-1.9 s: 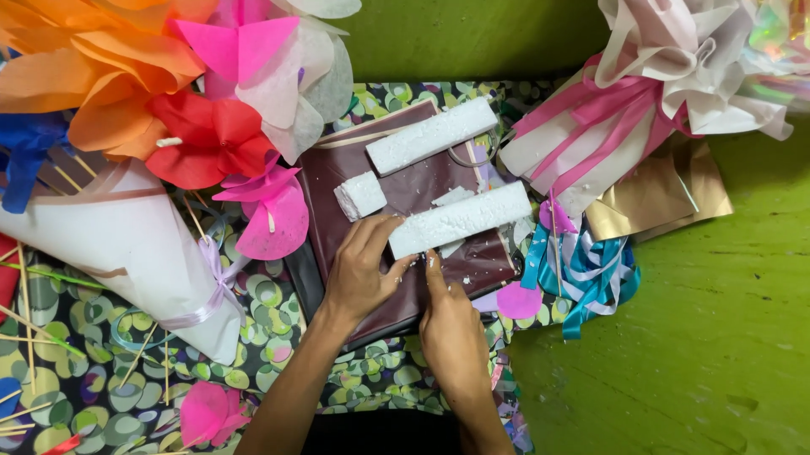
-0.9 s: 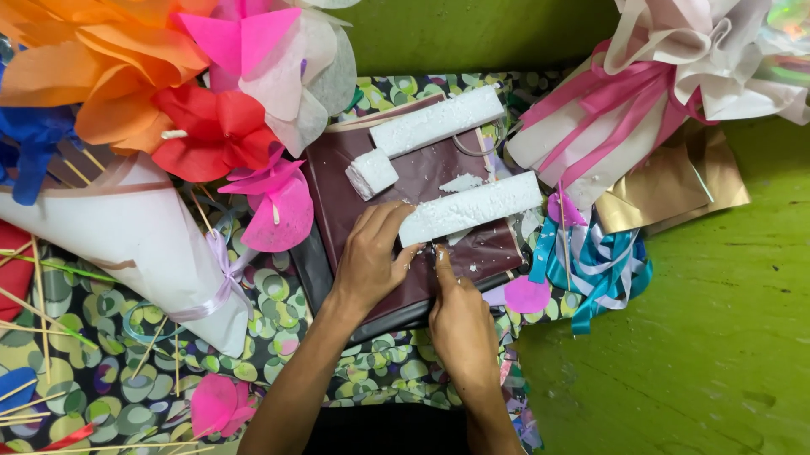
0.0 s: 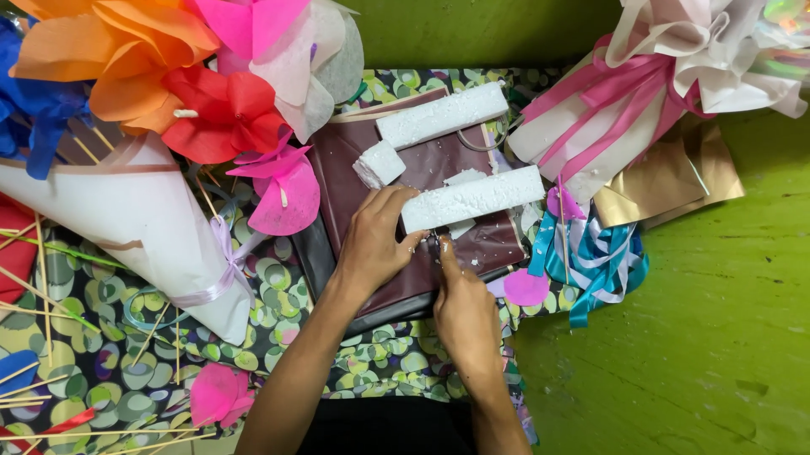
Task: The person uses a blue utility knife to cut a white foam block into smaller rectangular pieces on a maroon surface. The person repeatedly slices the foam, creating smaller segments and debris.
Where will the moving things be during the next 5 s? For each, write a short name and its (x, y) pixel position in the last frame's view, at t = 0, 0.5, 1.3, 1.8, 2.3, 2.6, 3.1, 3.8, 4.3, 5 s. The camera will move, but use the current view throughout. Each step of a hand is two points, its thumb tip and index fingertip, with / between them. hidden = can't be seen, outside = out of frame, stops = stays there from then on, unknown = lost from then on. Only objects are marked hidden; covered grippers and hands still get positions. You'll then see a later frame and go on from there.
blue utility knife: (437, 240) (434, 243) (447, 241) (441, 226) (446, 250) (441, 232) (441, 244) (445, 240) (450, 258) (444, 242)
wide white foam block: (473, 198) (474, 196) (473, 186) (465, 173) (467, 180) (470, 179) (479, 201) (478, 193) stops
left hand: (422, 234)/(418, 194) (422, 230)/(418, 190) (424, 198)/(411, 171) (415, 182)/(402, 169) (413, 178)/(400, 175) (417, 177)/(411, 172) (426, 190)/(417, 184) (444, 225)/(447, 210) stops
right hand: (450, 282)/(439, 244) (446, 281)/(438, 241) (464, 272)/(452, 235) (450, 260)/(445, 222) (457, 281)/(450, 242) (451, 267)/(445, 229) (450, 280)/(448, 243) (452, 277)/(450, 240) (456, 292)/(454, 253) (450, 274)/(449, 238)

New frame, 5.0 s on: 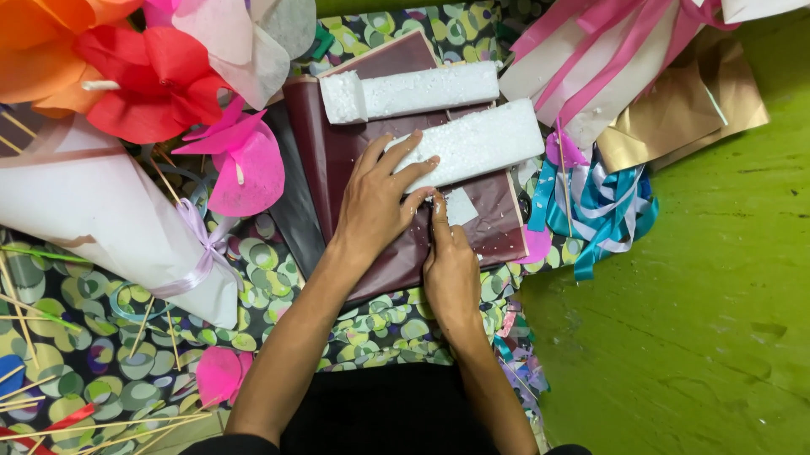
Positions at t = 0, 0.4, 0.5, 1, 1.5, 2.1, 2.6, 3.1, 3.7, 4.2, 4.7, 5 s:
blue utility knife: (432, 202) (439, 225) (440, 229) (460, 240) (447, 202) (458, 194) (414, 235) (411, 243) (405, 233) (408, 235) (409, 242) (408, 242)
small white foam piece: hidden hidden hidden (396, 188) (389, 200) (398, 195) (384, 197) (381, 199) (382, 200) (385, 199) (385, 198) (381, 194)
left hand: (431, 186)/(433, 163) (428, 180)/(432, 157) (427, 179)/(434, 149) (394, 212)/(384, 162) (341, 163)/(387, 171) (399, 203)/(384, 175) (384, 198)/(381, 191) (382, 198)/(379, 195) (381, 202)/(379, 203) (382, 203)/(380, 203) (381, 200)/(382, 200) (379, 194)/(381, 193)
right hand: (441, 236)/(437, 198) (450, 264)/(446, 224) (452, 266)/(448, 226) (454, 268)/(470, 235) (411, 231)/(459, 181) (438, 212)/(461, 174) (418, 254)/(418, 219) (415, 261)/(414, 229) (410, 254)/(410, 219) (412, 256)/(411, 222) (415, 263)/(415, 229) (413, 262)/(414, 229)

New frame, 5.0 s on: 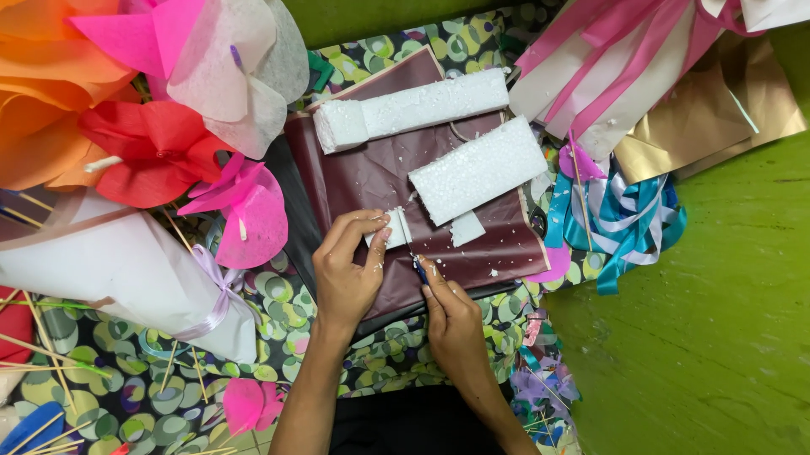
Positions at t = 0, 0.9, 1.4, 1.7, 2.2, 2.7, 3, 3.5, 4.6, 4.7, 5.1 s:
blue utility knife: (420, 270) (424, 263) (420, 258) (420, 254) (448, 263) (446, 260) (453, 261) (456, 260) (419, 265) stops
left hand: (387, 229)/(389, 227) (393, 229)/(391, 226) (394, 230)/(392, 229) (395, 228)/(392, 227) (392, 228)/(390, 227) (392, 229)/(391, 224) (407, 245)/(386, 217) (367, 221)/(363, 198) (378, 214)/(376, 229) stops
right hand: (427, 291)/(426, 256) (431, 283)/(423, 253) (425, 273)/(419, 244) (426, 272)/(420, 243) (456, 283)/(450, 251) (462, 245)/(453, 212) (467, 254)/(470, 216) (467, 264)/(452, 229) (424, 284)/(418, 248) stops

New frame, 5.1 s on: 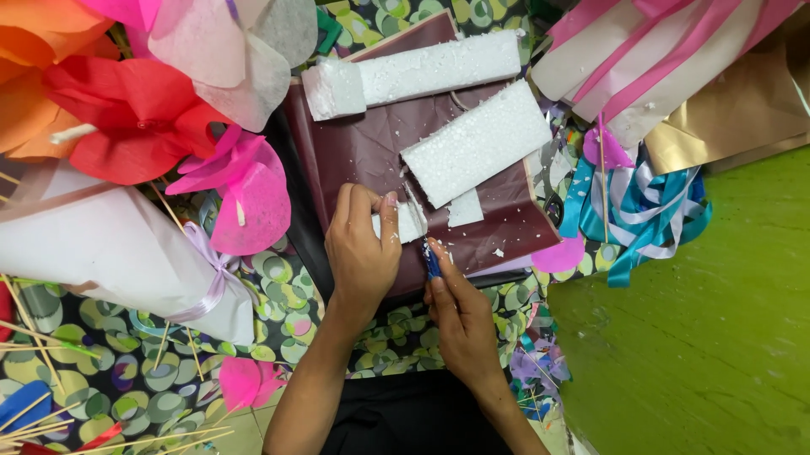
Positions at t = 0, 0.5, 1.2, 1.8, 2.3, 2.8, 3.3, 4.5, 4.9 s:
left hand: (386, 196)/(380, 214) (386, 197)/(379, 214) (390, 197)/(384, 215) (397, 198)/(388, 219) stops

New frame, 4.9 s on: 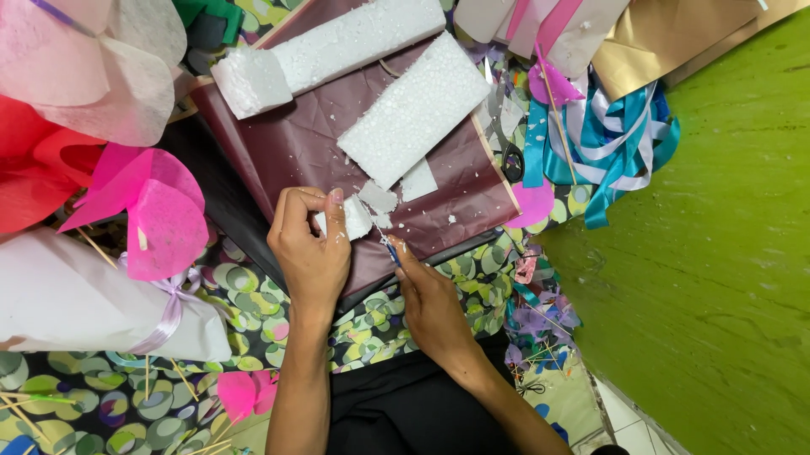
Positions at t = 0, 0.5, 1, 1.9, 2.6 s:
blue utility knife: (392, 253) (382, 253) (385, 250) (380, 238) (384, 243)
right hand: (403, 275)/(392, 237) (391, 277)/(382, 233) (394, 266)/(382, 224) (390, 262)/(378, 225) (394, 266)/(383, 231)

